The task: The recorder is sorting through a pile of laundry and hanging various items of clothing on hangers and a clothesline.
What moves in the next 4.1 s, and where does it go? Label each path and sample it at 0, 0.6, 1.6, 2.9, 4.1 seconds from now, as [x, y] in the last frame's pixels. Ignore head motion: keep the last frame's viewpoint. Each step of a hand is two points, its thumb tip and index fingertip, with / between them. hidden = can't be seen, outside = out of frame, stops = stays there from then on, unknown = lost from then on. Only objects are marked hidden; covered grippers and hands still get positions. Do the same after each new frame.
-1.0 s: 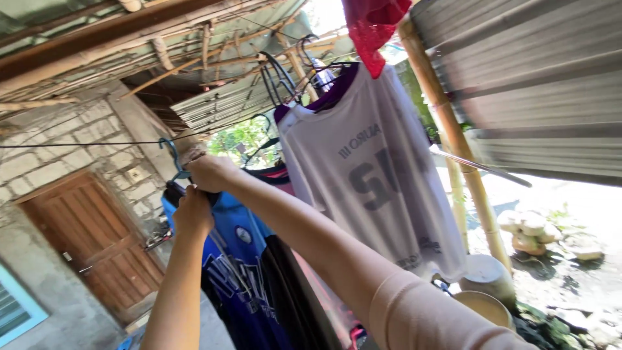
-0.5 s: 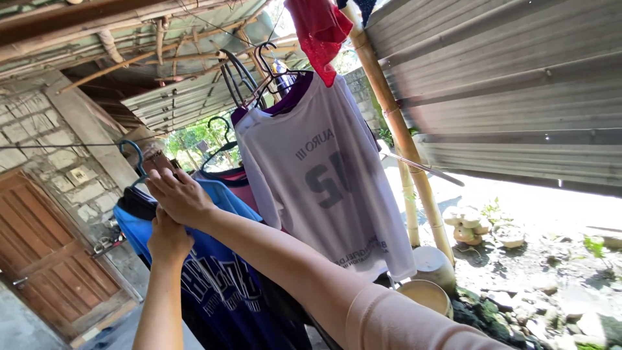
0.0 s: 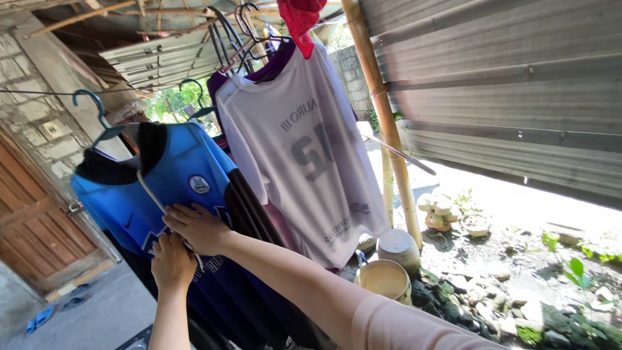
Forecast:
blue and black hooded jersey: [180, 228] [219, 235] hidden hidden hidden
left hand: [188, 249]/[176, 234] [347, 278]/[340, 278] outside unknown
right hand: [182, 237]/[165, 213] [339, 281]/[319, 255] outside unknown

